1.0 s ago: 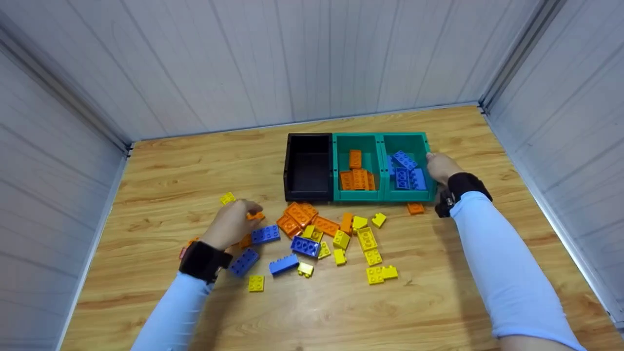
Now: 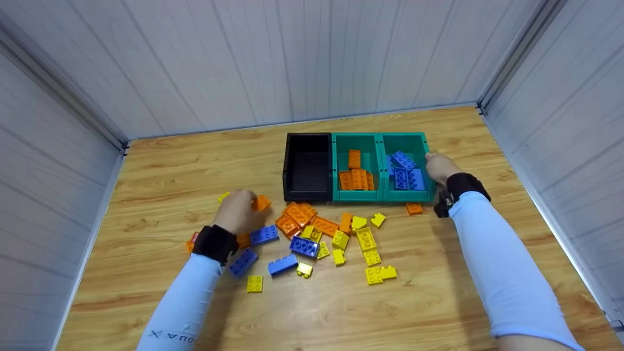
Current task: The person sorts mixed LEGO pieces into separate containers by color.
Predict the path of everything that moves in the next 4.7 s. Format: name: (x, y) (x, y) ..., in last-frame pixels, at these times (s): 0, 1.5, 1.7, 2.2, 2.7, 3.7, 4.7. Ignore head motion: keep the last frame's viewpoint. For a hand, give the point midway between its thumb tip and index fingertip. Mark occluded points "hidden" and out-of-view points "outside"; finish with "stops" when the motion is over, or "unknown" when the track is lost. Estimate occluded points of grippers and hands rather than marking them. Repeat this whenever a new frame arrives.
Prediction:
long orange brick: (260, 203) (344, 168) stops
small square orange brick: (243, 240) (243, 240) (243, 240) (243, 240) (244, 236) (297, 195) (353, 184)
left hand: (259, 208) (303, 184) (269, 202) (235, 235) (247, 238) (300, 193) (306, 181)

